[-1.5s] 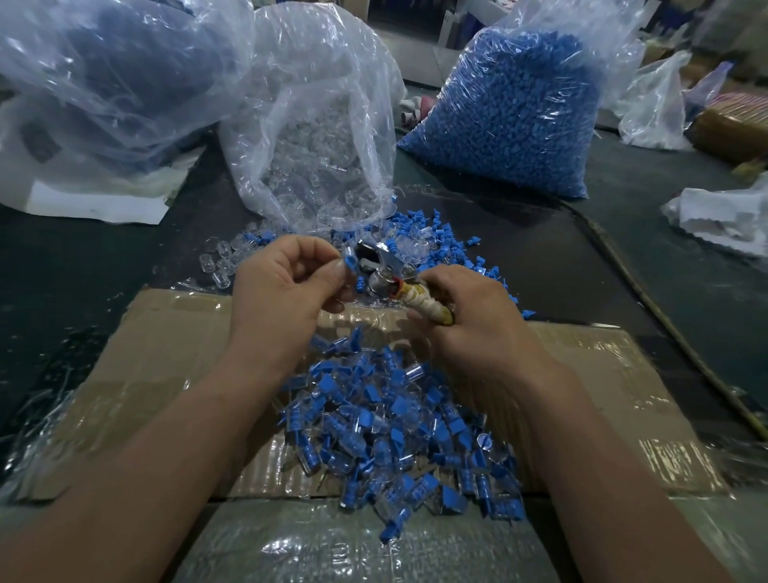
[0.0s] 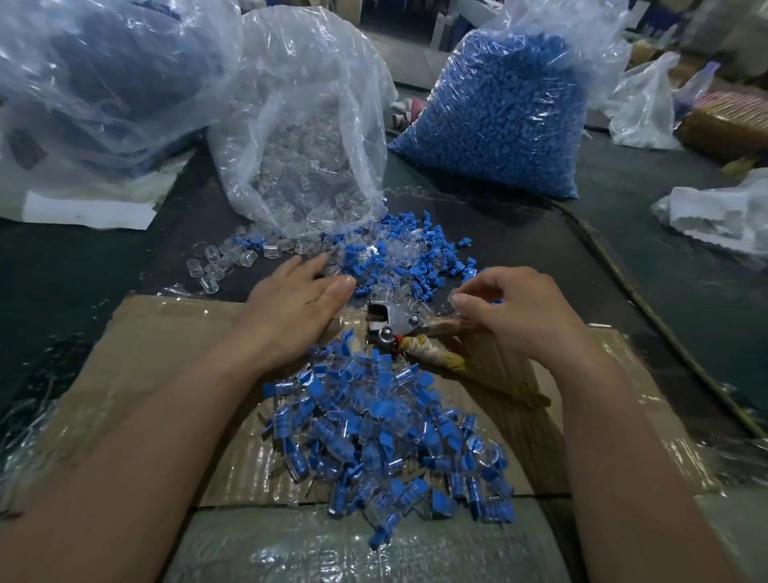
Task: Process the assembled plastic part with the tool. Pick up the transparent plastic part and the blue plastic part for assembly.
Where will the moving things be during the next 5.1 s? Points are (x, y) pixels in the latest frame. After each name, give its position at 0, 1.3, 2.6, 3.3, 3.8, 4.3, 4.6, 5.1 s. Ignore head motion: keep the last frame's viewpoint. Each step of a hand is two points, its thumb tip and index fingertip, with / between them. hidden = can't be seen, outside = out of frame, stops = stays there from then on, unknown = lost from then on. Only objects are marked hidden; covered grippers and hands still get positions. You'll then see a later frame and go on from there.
transparent plastic part: hidden (338, 271) (365, 287) (370, 293) (366, 299) (369, 296) (371, 299) (370, 308)
small blue plastic part: hidden hidden (377, 286) (379, 290) (373, 299) (383, 292) (379, 296) (375, 307)
left hand: (349, 280)/(354, 266) (337, 279)/(346, 261) (357, 286)/(383, 266) (369, 300)/(380, 287) (363, 303)/(370, 296) (364, 308)/(376, 291) (368, 302)/(374, 289) (370, 314)/(370, 302)
right hand: (447, 291)/(452, 295) (430, 297)/(416, 288) (355, 304)/(370, 287) (360, 301)/(369, 282) (371, 306)/(369, 282) (379, 298)/(380, 276) (378, 304)/(378, 282) (372, 312)/(370, 292)

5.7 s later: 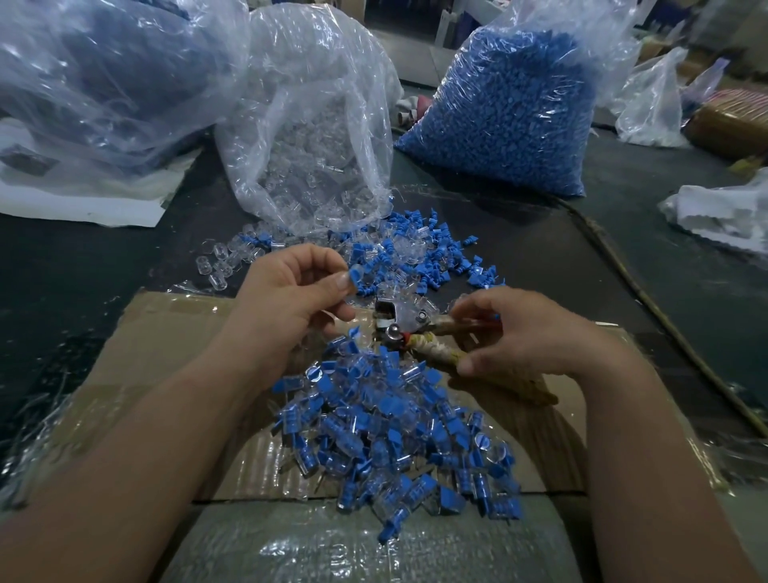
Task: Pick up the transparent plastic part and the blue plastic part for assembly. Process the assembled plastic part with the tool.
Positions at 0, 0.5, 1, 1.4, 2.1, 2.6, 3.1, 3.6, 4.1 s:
pliers with taped handles: (428, 340) (432, 329) (438, 279) (418, 275) (406, 287) (405, 287) (404, 291) (402, 292) (417, 324)
transparent plastic part: (352, 281) (353, 284) (354, 278) (348, 269) (347, 264) (348, 266) (345, 264) (344, 262) (361, 283)
small blue plastic part: (355, 276) (357, 279) (357, 274) (351, 264) (348, 259) (349, 261) (345, 261) (345, 256) (364, 283)
left hand: (349, 283)/(350, 276) (350, 284)/(351, 278) (351, 278)/(352, 273) (342, 269)/(345, 262) (340, 266)/(345, 261) (340, 267)/(345, 262) (339, 266)/(344, 263) (336, 266)/(344, 264) (355, 286)/(362, 275)
right hand: (449, 367)/(442, 312) (447, 350)/(435, 320) (445, 302)/(446, 279) (412, 299)/(416, 266) (398, 303)/(411, 287) (397, 307)/(406, 288) (396, 311)/(404, 300) (398, 313)/(403, 301) (407, 347)/(412, 309)

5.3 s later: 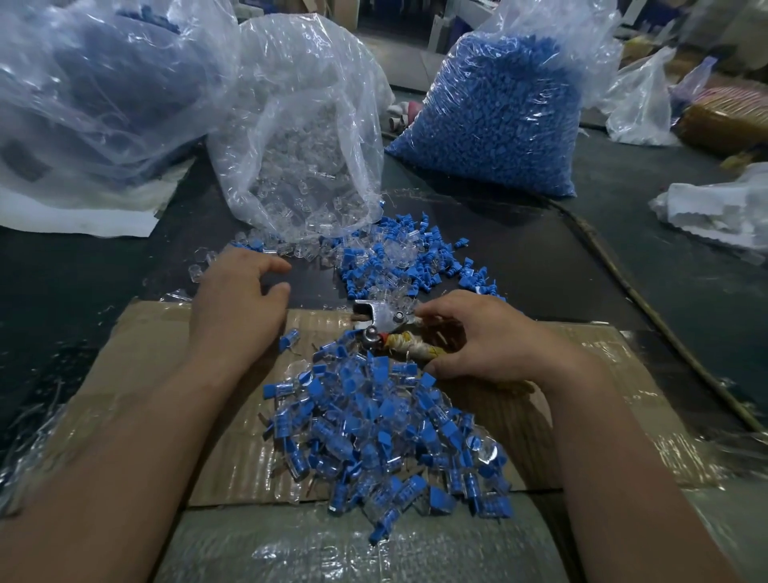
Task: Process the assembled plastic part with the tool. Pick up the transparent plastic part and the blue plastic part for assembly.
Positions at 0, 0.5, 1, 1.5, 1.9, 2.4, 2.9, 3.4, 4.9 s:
transparent plastic part: hidden hidden hidden hidden (323, 263) (347, 289) (347, 286) (349, 287) (355, 290)
small blue plastic part: hidden hidden hidden hidden hidden hidden (424, 264) (367, 277) (365, 282)
left hand: (282, 279)/(284, 258) (283, 282)/(275, 250) (311, 289)/(328, 258) (337, 289)/(339, 280) (324, 272)/(338, 248) (340, 296)/(350, 277) (343, 293)/(346, 286) (345, 296)/(343, 288) (353, 287)/(352, 280)
right hand: (415, 364)/(401, 299) (413, 363)/(403, 300) (416, 364)/(404, 300) (442, 279)/(441, 282) (443, 270)/(436, 254) (433, 283)/(421, 277) (425, 269)/(420, 257) (370, 279)/(368, 264) (368, 283)/(369, 273)

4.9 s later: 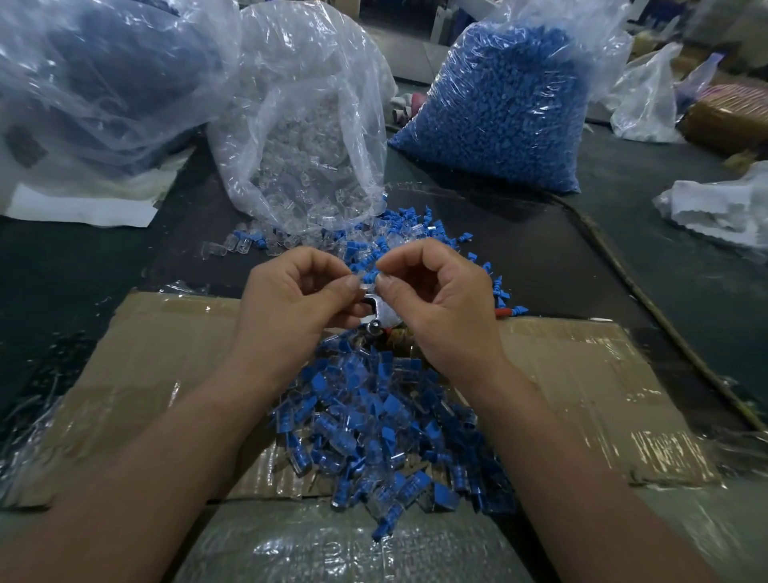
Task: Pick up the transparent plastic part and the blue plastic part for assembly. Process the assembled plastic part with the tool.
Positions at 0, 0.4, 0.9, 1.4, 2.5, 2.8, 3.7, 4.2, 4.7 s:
pliers with taped handles: (402, 335) (402, 335) (402, 335) (402, 335) (402, 335) (421, 336) (422, 271) (402, 290) (398, 294)
transparent plastic part: (360, 284) (363, 286) (367, 286) (372, 290) (361, 293) (356, 288) (340, 273) stops
small blue plastic part: (371, 276) (370, 279) (374, 280) (379, 290) (365, 289) (359, 285) (344, 268) stops
left hand: (358, 281)/(357, 274) (366, 286)/(370, 268) (371, 289)/(376, 272) (371, 298)/(375, 282) (363, 299)/(357, 291) (357, 294)/(353, 285) (337, 275)/(338, 269) stops
right hand: (374, 277)/(376, 267) (364, 285)/(374, 275) (357, 290)/(373, 264) (367, 303)/(371, 271) (403, 300)/(406, 271) (445, 369)/(430, 305) (421, 296)/(430, 273) (399, 315)/(409, 288) (386, 316)/(402, 307)

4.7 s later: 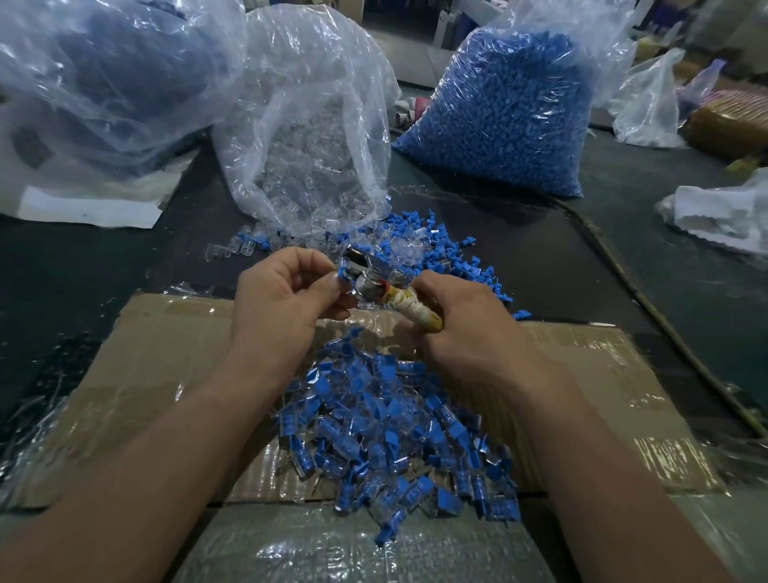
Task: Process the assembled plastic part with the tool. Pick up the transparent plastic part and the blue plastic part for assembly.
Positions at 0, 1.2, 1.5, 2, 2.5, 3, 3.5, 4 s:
pliers with taped handles: (402, 298) (416, 324) (419, 331) (417, 337) (420, 339) (403, 338) stops
transparent plastic part: (343, 276) (359, 297) hidden hidden hidden hidden hidden hidden
small blue plastic part: (343, 272) (363, 297) hidden hidden hidden hidden hidden hidden
left hand: (341, 278)/(344, 273) (350, 296)/(358, 282) (400, 367)/(409, 353) (315, 278)/(328, 256) (349, 284)/(355, 269) (337, 274)/(338, 265) (340, 273)/(348, 265) (349, 281)/(356, 270)
right hand: (390, 319)/(406, 311) (407, 351)/(409, 306) (405, 362)/(407, 299) (412, 359)/(405, 296) (419, 360)/(412, 302) (438, 281)/(440, 287) (432, 289)/(423, 270) (445, 288)/(424, 271)

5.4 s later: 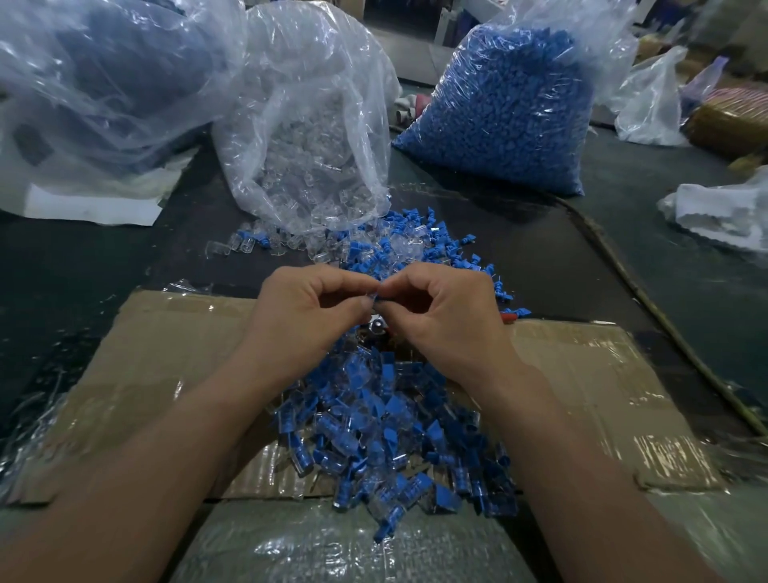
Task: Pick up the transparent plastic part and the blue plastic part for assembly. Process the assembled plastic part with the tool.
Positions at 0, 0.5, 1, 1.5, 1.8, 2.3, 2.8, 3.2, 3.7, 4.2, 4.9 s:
pliers with taped handles: (398, 334) (398, 334) (398, 334) (398, 334) (398, 334) (421, 339) (419, 321) (437, 276) (406, 287) (397, 291) (403, 299)
transparent plastic part: (370, 296) (366, 289) (372, 290) (368, 299) (366, 295) (357, 290) (349, 284) (340, 274) (340, 266) (336, 265) (331, 264)
small blue plastic part: (376, 295) (376, 289) (381, 289) (374, 299) (371, 293) (361, 286) (352, 279) (343, 270) (343, 261) (337, 261) (332, 260)
left hand: (376, 298)/(391, 281) (366, 287)/(373, 274) (369, 293)/(376, 281) (374, 308)/(368, 296) (366, 298)/(363, 291) (357, 287)/(353, 281) (347, 282)/(345, 277) (339, 277)/(337, 268) (339, 268)/(339, 259) (335, 268)/(337, 261) (327, 267)/(326, 260)
right hand: (371, 303)/(370, 288) (370, 303)/(367, 264) (377, 299)/(376, 266) (373, 305)/(367, 278) (374, 304)/(374, 274) (435, 378)/(422, 307) (441, 333)/(425, 313) (442, 294)/(450, 276) (401, 308)/(408, 279) (392, 310)/(402, 297) (400, 316)/(400, 292)

